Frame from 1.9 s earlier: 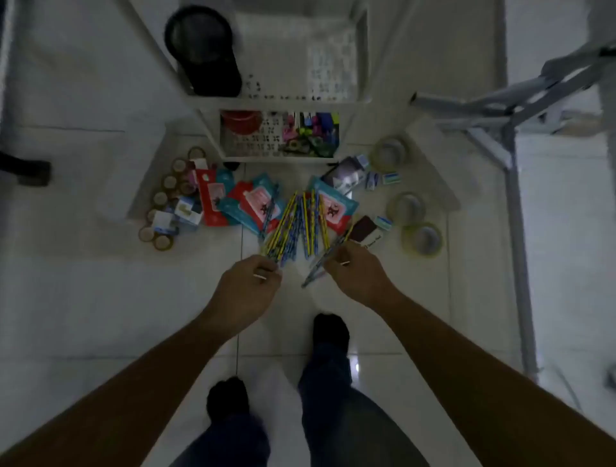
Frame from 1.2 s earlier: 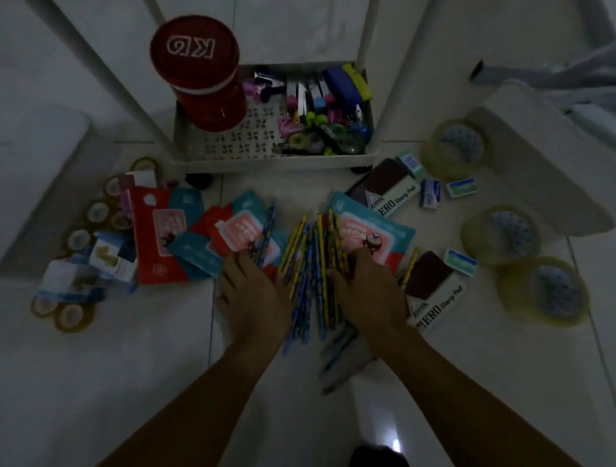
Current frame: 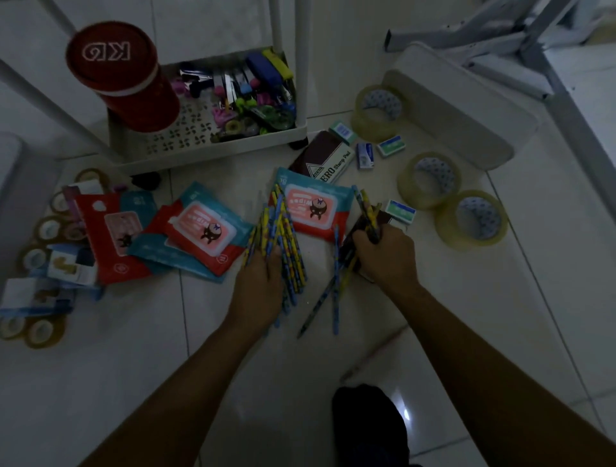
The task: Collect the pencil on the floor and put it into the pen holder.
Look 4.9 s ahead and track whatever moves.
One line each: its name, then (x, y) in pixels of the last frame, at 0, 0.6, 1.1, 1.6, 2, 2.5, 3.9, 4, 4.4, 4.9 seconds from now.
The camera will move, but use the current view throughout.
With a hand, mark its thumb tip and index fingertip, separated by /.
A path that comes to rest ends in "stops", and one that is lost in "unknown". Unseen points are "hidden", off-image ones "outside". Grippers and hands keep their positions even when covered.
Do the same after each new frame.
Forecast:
bunch of yellow and blue pencils: (367, 220) (345, 266) (359, 263) (306, 172) outside outside hidden hidden hidden hidden
bunch of yellow and blue pencils: (264, 252) (258, 258) (266, 260) (193, 146) outside outside hidden outside hidden outside
left hand: (277, 247)/(286, 257) (276, 252)/(262, 247) (274, 252)/(271, 270) (201, 120)/(219, 128) outside unknown
right hand: (358, 231)/(369, 248) (339, 264)/(350, 279) (345, 228)/(340, 240) (275, 124)/(263, 126) outside outside unknown

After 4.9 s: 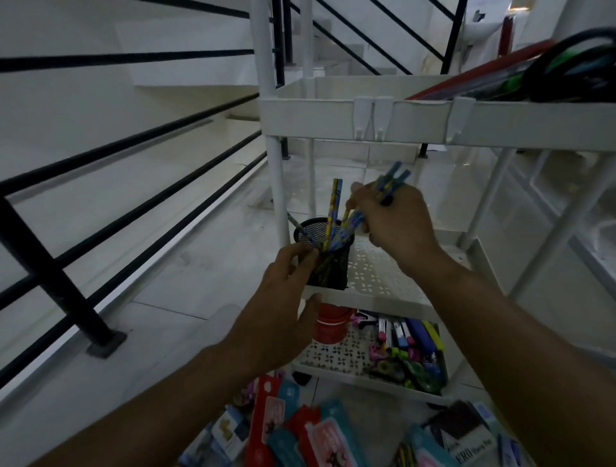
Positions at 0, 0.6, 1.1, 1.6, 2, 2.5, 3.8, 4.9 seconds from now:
bunch of yellow and blue pencils: (361, 214) (345, 229) (328, 220) (327, 226) stops
left hand: (323, 293)/(321, 248) (324, 294)/(323, 247) (316, 300)/(328, 249) (319, 299)/(322, 248) (354, 326)/(344, 276) outside outside outside
right hand: (358, 183)/(353, 203) (348, 197)/(360, 195) (298, 212)/(330, 195) (300, 199)/(315, 217) (358, 240)/(370, 222) outside outside outside

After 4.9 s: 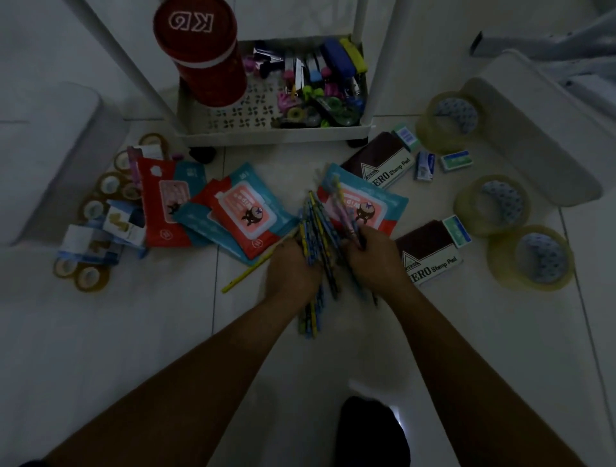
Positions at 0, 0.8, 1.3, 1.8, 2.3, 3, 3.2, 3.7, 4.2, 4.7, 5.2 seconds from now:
bunch of blue, yellow and pink pencils: (351, 241) (346, 243) (345, 216) (303, 116) hidden hidden hidden hidden hidden hidden hidden
bunch of yellow and blue pencils: (309, 270) (282, 256) (268, 235) (229, 161) (80, 41) (74, 27) (65, 6) outside outside outside outside
left hand: (316, 259)/(313, 265) (293, 213)/(295, 233) (285, 185)/(287, 215) (223, 61)/(239, 84) outside outside outside outside unknown
right hand: (345, 239)/(343, 233) (337, 234)/(331, 228) (327, 192)/(330, 216) (292, 77)/(286, 75) outside outside outside unknown

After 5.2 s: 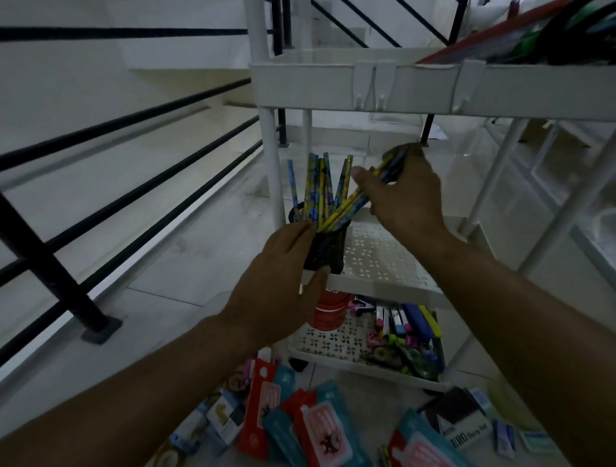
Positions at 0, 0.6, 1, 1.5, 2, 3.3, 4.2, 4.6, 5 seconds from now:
bunch of yellow and blue pencils: (358, 197) (339, 204) (332, 207) (332, 207) (332, 207) (332, 207) (332, 207) (332, 207) hidden
bunch of mostly blue pencils: outside outside outside outside outside outside (451, 230) (413, 181) (384, 179)
bunch of yellow, pink and blue pencils: outside outside outside outside outside outside (294, 274) (237, 235) (223, 222)
left hand: (329, 266)/(314, 228) (328, 273)/(314, 227) (328, 272)/(316, 224) (339, 440)/(340, 423) outside outside (280, 219)/(302, 265) (206, 189)/(238, 196) (186, 183)/(213, 183)
right hand: (353, 165)/(381, 166) (351, 161)/(352, 149) (352, 160)/(364, 123) (397, 391)/(401, 388) outside outside (470, 184)/(450, 208) (426, 148)/(411, 151) (391, 144)/(378, 160)

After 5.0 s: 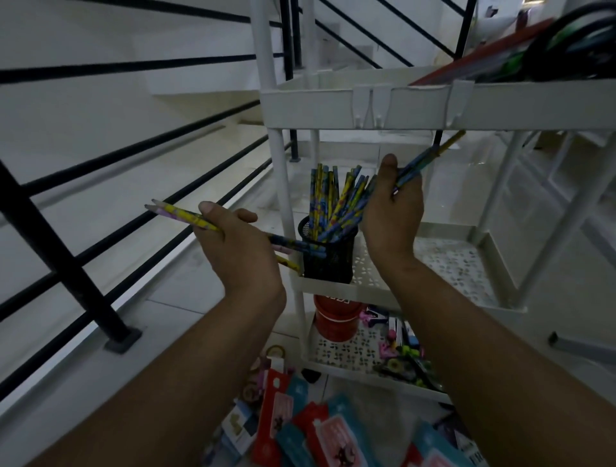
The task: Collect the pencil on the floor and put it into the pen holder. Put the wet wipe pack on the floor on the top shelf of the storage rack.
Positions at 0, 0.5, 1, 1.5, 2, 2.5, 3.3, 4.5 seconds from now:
bunch of mostly blue pencils: (387, 191) (356, 217) (358, 222) (346, 221) stops
bunch of yellow, pink and blue pencils: (236, 234) (241, 228) (248, 209) (280, 212) (290, 206) (315, 222) (331, 224) (344, 227)
left hand: (203, 199)/(227, 199) (215, 194)/(207, 199) (236, 174)/(257, 193) (291, 187)/(290, 208) (306, 178)/(294, 188) (331, 209)/(329, 216) (340, 218)/(324, 202) (314, 385)/(311, 383)
right hand: (393, 158)/(382, 173) (363, 197)/(361, 220) (356, 211)/(353, 222) (349, 217)/(349, 230) (346, 220)/(345, 227) (348, 221)/(344, 226) (355, 221)/(360, 217) (391, 330)/(386, 327)

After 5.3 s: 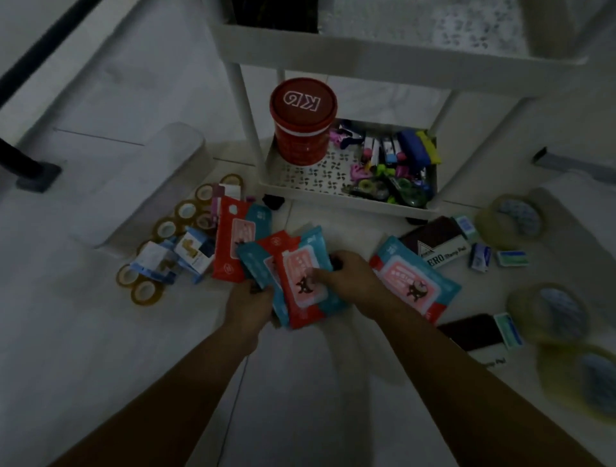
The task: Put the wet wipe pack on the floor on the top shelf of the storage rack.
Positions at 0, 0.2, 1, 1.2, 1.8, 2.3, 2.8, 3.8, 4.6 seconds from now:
red and teal wet wipe pack: (305, 277) (353, 272) (398, 279) (392, 267) (355, 260) (330, 273) (322, 258) hidden hidden
red and teal wet wipe pack: (269, 272) (306, 276) (271, 243) (260, 245) (300, 251) (313, 269) (319, 254) hidden hidden
red and teal wet wipe pack: (241, 238) (241, 238) (237, 224) (237, 227) (305, 266) (318, 279) (321, 265) hidden outside
red and teal wet wipe pack: (412, 282) (412, 282) (386, 278) (377, 271) (335, 254) (326, 271) (329, 248) hidden hidden
left hand: (278, 286)/(279, 281) (294, 284)/(296, 283) (251, 240)/(247, 231) (236, 245)/(235, 247) (286, 258)/(289, 236) (317, 236)/(327, 247) (311, 222)/(316, 225) outside outside
right hand: (307, 272)/(313, 268) (358, 259)/(360, 261) (385, 282)/(389, 269) (384, 265)/(379, 255) (349, 262)/(341, 250) (325, 276)/(322, 254) (329, 237)/(332, 234) unknown

